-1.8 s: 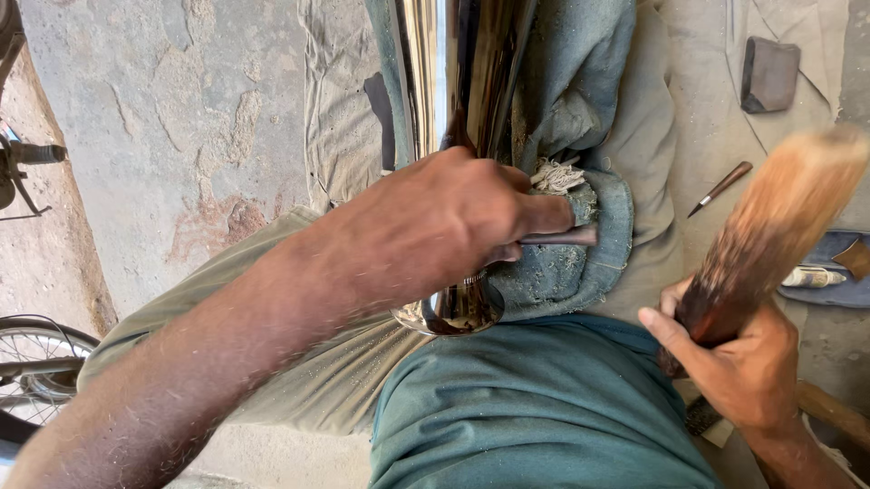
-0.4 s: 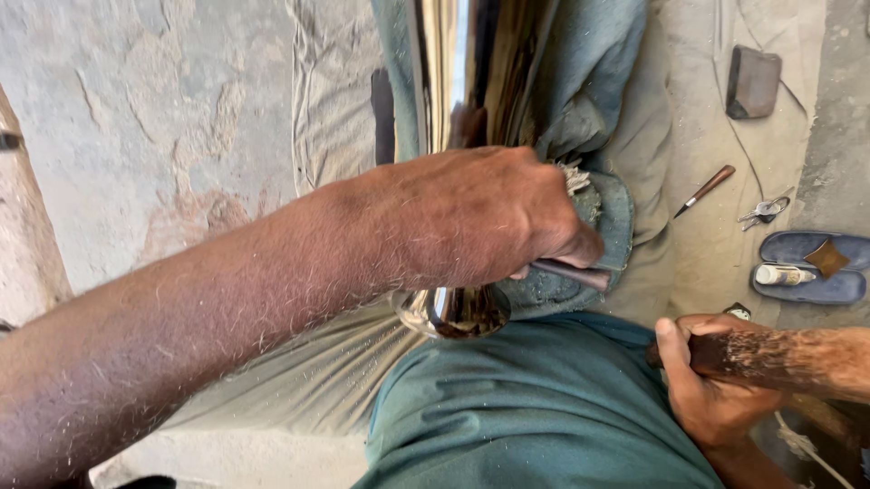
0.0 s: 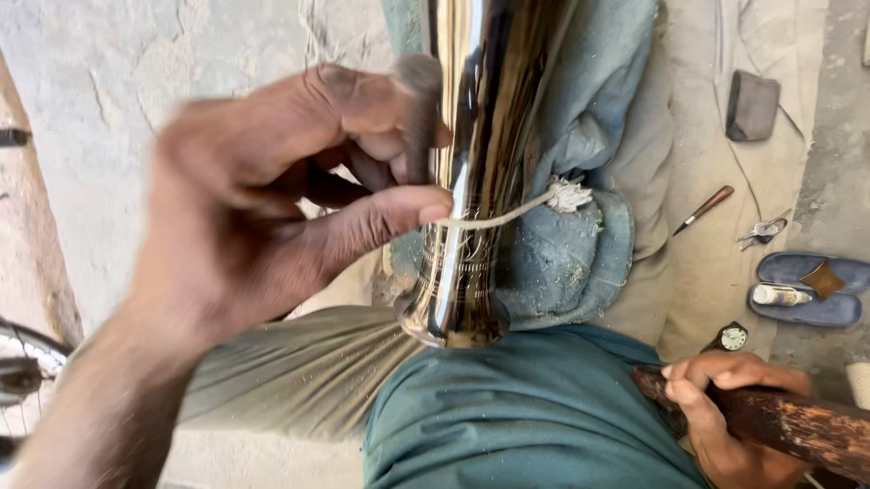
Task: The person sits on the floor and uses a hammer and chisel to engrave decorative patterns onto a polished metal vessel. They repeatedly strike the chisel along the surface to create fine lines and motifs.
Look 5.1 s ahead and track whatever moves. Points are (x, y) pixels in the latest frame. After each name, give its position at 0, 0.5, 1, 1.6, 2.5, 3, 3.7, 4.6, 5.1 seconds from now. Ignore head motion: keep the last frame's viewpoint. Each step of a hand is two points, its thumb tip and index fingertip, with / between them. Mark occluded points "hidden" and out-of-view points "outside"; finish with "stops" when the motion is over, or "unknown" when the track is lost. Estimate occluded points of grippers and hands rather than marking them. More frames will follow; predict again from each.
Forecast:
wooden mallet stick: (775, 421) (754, 216) (753, 149) (681, 140) (752, 130) (599, 184) (698, 121) (740, 98) (659, 153)
short steel chisel: (419, 129) (487, 252) (489, 240) (482, 241) (487, 239) (494, 244) (509, 247) (523, 241) (529, 238)
white cord with frayed end: (478, 223) (452, 209) stops
left hand: (415, 208)/(399, 158) (489, 283)/(486, 231) (483, 276)/(485, 221) (483, 282)/(480, 225) (484, 283)/(479, 228) (497, 283)/(490, 226) (510, 286)/(506, 227) (524, 287)/(517, 229) (529, 290)/(523, 227)
right hand: (690, 386)/(737, 378) (654, 296)/(681, 270) (671, 246)/(677, 224) (695, 253)/(696, 212) (678, 233)/(667, 183) (710, 245)/(686, 192) (691, 212)/(691, 157) (705, 207)/(698, 153) (775, 230)/(753, 171)

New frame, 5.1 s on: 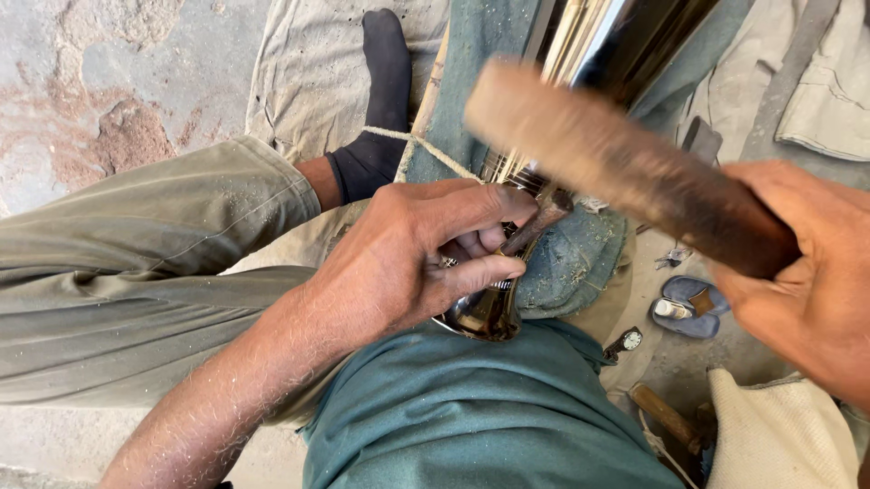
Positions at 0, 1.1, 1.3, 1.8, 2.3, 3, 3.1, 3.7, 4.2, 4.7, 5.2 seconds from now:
wooden mallet stick: (632, 170) (830, 156) (843, 158) (612, 186) (610, 161) (777, 254) (778, 260) (626, 192) (759, 184) (616, 193) (760, 149)
short steel chisel: (533, 225) (540, 228) (539, 224) (407, 155) (421, 204) (547, 221) (541, 216) (527, 216) (532, 215) stops
polished metal vase: (598, 75) (598, 75) (598, 75) (554, 97) (556, 89) (561, 99) stops
left hand: (521, 277)/(530, 213) (522, 277)/(538, 211) (521, 273)/(542, 201) (452, 166)/(416, 125) (482, 247)/(446, 178) (516, 256)/(541, 202) (515, 252)/(544, 194) (497, 255)/(521, 199) (505, 252)/(529, 193) (508, 256)/(531, 198) (515, 259)/(534, 195)
right hand: (706, 257)/(704, 204) (723, 265)/(730, 226) (733, 241)/(771, 206) (565, 307)/(571, 241) (548, 275)/(550, 241) (661, 292)/(709, 251) (665, 292)/(713, 248) (656, 276)/(663, 240) (661, 254)/(674, 210) (657, 256)/(671, 213) (676, 254)/(684, 214)

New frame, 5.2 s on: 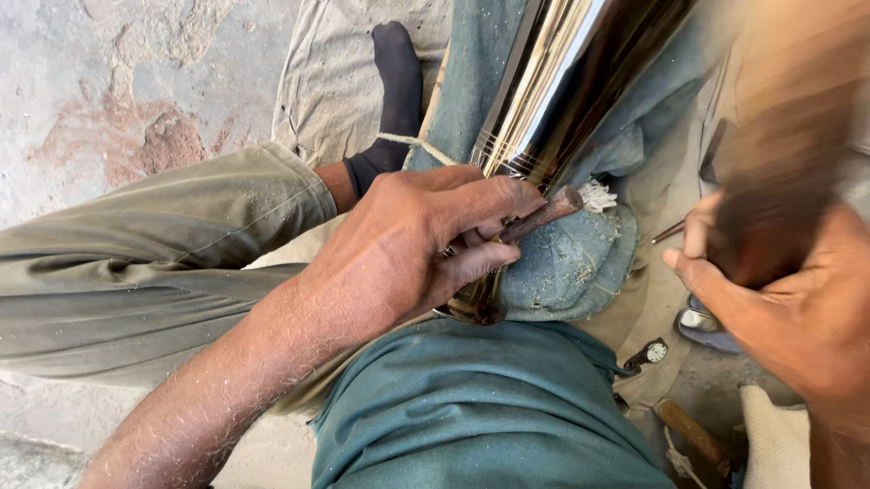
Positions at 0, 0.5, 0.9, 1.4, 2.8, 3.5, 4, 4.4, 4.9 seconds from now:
wooden mallet stick: (788, 149) (694, 147) (803, 135) (714, 153) (740, 182) (853, 276) (789, 214) (755, 164) (639, 161)
short steel chisel: (540, 217) (542, 213) (543, 209) (535, 209) (538, 208) (539, 184) (538, 194) (532, 196) (535, 202)
left hand: (520, 259)/(539, 195) (524, 264)/(545, 196) (526, 262)/(546, 188) (521, 259)/(541, 184) (524, 256)/(543, 184) (530, 243)/(542, 163) (513, 231)/(542, 171) (504, 230)/(532, 177) (510, 234)/(544, 172)
right hand: (699, 260)/(707, 218) (724, 254)/(746, 221) (723, 244)/(742, 244) (728, 242)/(740, 201) (801, 252)/(825, 245) (714, 250)/(782, 241) (661, 265)/(695, 246) (670, 260)/(680, 212) (666, 257)/(688, 216)

